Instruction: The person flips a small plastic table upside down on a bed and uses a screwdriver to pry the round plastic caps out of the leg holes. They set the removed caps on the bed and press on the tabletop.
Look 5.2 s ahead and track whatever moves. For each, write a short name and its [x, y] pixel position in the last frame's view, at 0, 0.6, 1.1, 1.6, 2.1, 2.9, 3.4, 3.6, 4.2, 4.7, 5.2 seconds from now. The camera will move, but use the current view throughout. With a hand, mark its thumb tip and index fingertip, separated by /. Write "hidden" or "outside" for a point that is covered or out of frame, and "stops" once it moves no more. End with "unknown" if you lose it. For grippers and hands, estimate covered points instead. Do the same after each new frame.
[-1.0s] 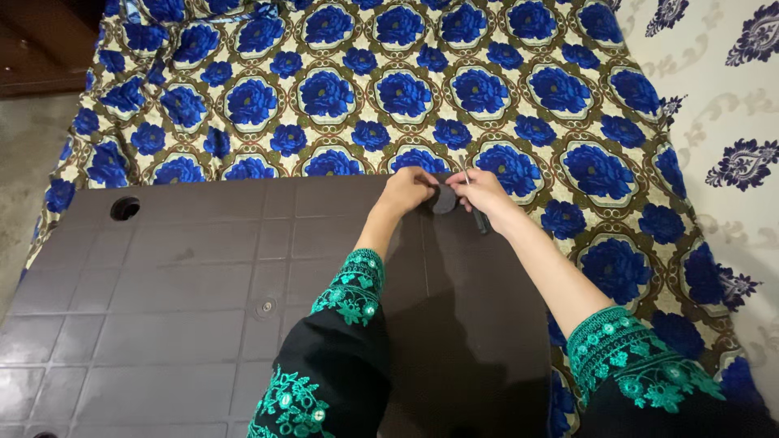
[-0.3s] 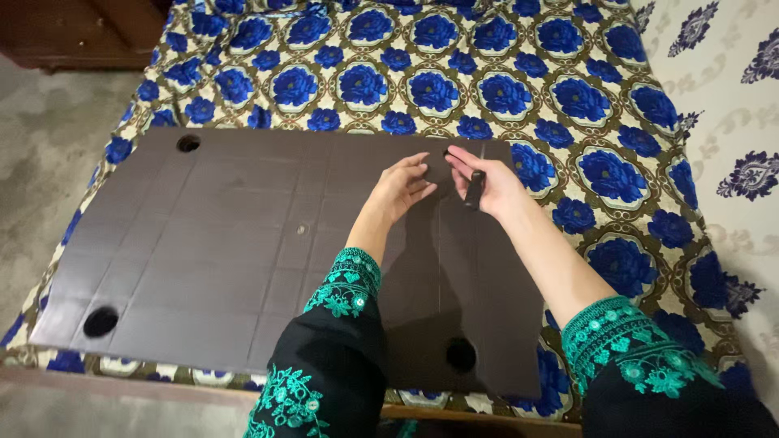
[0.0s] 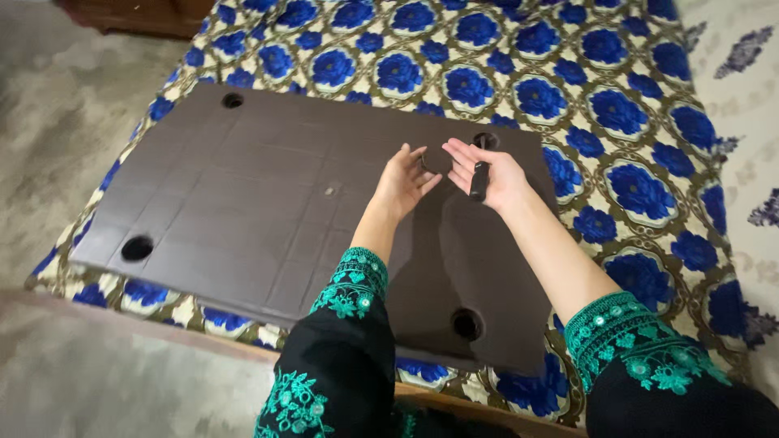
round dark brown plastic cap: [436, 159] [312, 169] [178, 206] [110, 217] [104, 214] [137, 246] [174, 261] [187, 266] [185, 274] [184, 281] hidden
black-handled screwdriver: [480, 176] [359, 181] [230, 213] [159, 225] [144, 217] [165, 256] [196, 270] [210, 276] [220, 296] [209, 258] [140, 197]
left hand: [406, 142]/[427, 145] [265, 164]/[304, 155] [106, 201]/[172, 189] [62, 212]/[99, 203] [76, 207]/[94, 198] [130, 248]/[140, 240] [171, 262]/[181, 256] [170, 260]/[190, 266] [203, 277]/[204, 287] [188, 291]/[171, 271] [145, 228]/[122, 201]
right hand: [472, 145]/[452, 138] [342, 154]/[325, 146] [207, 190]/[193, 179] [129, 208]/[123, 189] [114, 202]/[110, 185] [150, 243]/[149, 234] [183, 255]/[184, 249] [197, 262]/[197, 256] [214, 285]/[212, 279] [202, 265]/[210, 251] [139, 207]/[146, 189]

